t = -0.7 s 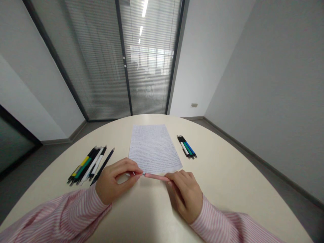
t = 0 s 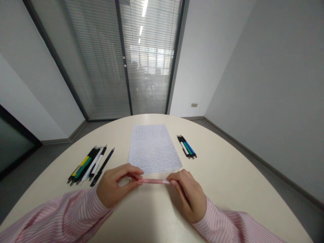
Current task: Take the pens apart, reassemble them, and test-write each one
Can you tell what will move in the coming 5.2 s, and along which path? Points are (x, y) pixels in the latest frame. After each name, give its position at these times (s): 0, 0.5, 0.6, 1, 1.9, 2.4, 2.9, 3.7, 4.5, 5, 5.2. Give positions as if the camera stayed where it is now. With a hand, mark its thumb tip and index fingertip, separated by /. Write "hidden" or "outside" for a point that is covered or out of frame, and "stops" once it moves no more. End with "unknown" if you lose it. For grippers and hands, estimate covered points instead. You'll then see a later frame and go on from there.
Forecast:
pink pen: (160, 182) (160, 183) (160, 183) (160, 184) (164, 180) (184, 160) (195, 160) (184, 166) (182, 162) stops
left hand: (139, 181)/(141, 175) (138, 180)/(140, 173) (138, 181)/(140, 174) (140, 183)/(141, 177) (140, 179)/(139, 174) (147, 194)/(152, 191) (149, 198)/(154, 202) (151, 205)/(158, 188) stops
right hand: (174, 184)/(168, 184) (169, 187)/(167, 185) (170, 185)/(166, 187) (168, 185)/(166, 186) (168, 184)/(169, 172) (192, 146)/(188, 145) (205, 136)/(202, 153) (164, 164)/(169, 165) (166, 163)/(172, 170) (168, 163)/(174, 169) (169, 163)/(174, 169)

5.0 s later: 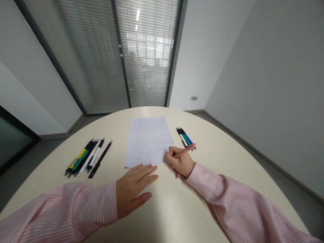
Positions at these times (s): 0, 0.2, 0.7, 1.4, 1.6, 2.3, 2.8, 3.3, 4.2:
pink pen: (182, 152) (183, 151) (192, 150) (184, 160) (189, 166) (208, 128) (193, 139) stops
left hand: (149, 192)/(158, 177) (149, 193)/(157, 178) (149, 193)/(157, 178) (149, 194)/(158, 178) (149, 194)/(158, 178) (149, 195)/(157, 178) (149, 195)/(158, 178) (149, 195)/(158, 178) (110, 142)/(109, 139)
right hand: (167, 154)/(173, 160) (168, 154)/(174, 160) (168, 147)/(175, 154) (198, 135)/(182, 147) (197, 137)/(198, 161) (217, 124)/(212, 128) (194, 140)/(195, 140) (193, 142)/(192, 146) (152, 209)/(163, 211)

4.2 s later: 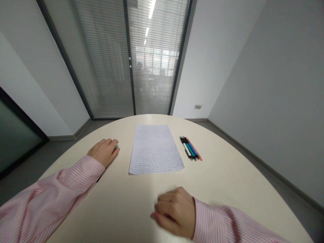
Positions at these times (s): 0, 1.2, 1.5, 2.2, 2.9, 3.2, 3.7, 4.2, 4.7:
dark blue pen barrel: hidden (173, 177) (174, 180) (172, 186) (172, 184) (173, 184) (177, 193) (178, 191) (181, 191)
left hand: (118, 148)/(116, 145) (156, 184)/(153, 183) (148, 182)/(149, 182) (145, 188)/(148, 191) (148, 188)/(148, 189) (148, 191)/(149, 187) (149, 195)/(148, 199) (150, 198)/(152, 192) (148, 194)/(151, 194)
right hand: (154, 217)/(165, 220) (188, 164)/(185, 172) (175, 176)/(175, 181) (172, 180)/(176, 186) (173, 178)/(177, 185) (173, 178)/(176, 184) (166, 195)/(163, 190) (167, 191)/(162, 189) (172, 192)/(167, 190)

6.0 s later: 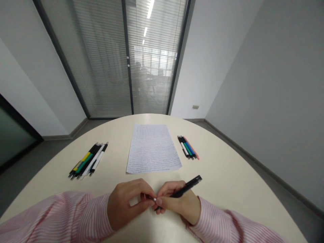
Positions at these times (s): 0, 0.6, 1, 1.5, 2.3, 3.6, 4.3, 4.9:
dark blue pen barrel: (180, 192) (182, 191) (182, 191) (183, 196) (184, 187) (198, 172) (193, 172) (172, 185)
metal pen tip cone: (154, 200) (146, 185) (142, 178) stops
pen ink refill: hidden hidden hidden hidden hidden (150, 172) (152, 181) (155, 182)
left hand: (151, 198)/(154, 200) (140, 177)/(145, 179) (140, 178)/(146, 167) (149, 199)/(153, 203) (147, 180)/(142, 188) (131, 176)/(132, 178) (149, 206)/(151, 201) (149, 220)/(152, 222)
right hand: (156, 201)/(158, 201) (159, 197)/(160, 197) (159, 195)/(161, 196) (156, 209)/(157, 204) (166, 187)/(161, 187) (189, 166)/(186, 165) (180, 167)/(179, 167) (172, 180)/(162, 174)

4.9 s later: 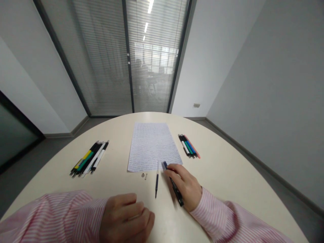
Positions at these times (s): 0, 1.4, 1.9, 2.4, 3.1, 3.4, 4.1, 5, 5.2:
dark blue pen barrel: (173, 184) (167, 181) (167, 179) (171, 170) (174, 164) (174, 165) (168, 171) (163, 175) (163, 175)
pen ink refill: (157, 180) (157, 180) (157, 180) (157, 180) (159, 188) (148, 167) (137, 154) (143, 166) (143, 167)
right hand: (173, 178)/(163, 172) outside (164, 184)/(173, 187) (172, 177)/(175, 184) (176, 169)/(175, 169) (176, 170)/(175, 169) (172, 176)/(172, 177) (170, 178)/(169, 180) (170, 179)/(168, 181)

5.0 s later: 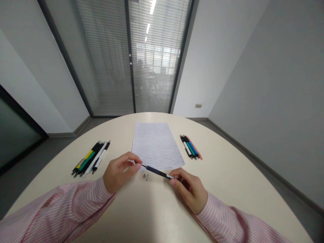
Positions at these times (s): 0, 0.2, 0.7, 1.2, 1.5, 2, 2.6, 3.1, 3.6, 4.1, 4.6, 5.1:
metal pen tip cone: (144, 176) (144, 176) (144, 176) (144, 176) (144, 176) (144, 176) (144, 176) (144, 176) (144, 176) (144, 175) (142, 166) (145, 173)
small pen spring: (147, 178) (147, 178) (147, 178) (142, 163) (144, 161) (143, 164) (143, 168) (143, 170) (143, 167) hidden hidden hidden
left hand: (140, 166)/(140, 164) (139, 165)/(140, 168) (146, 178)/(149, 174) (141, 166)/(140, 161) (141, 162)/(138, 160) (141, 164)/(138, 161) (143, 170)/(142, 160) (143, 172)/(142, 162) (141, 169)/(141, 166) (143, 175)/(145, 173) (141, 168)/(140, 164) (141, 174)/(144, 171)

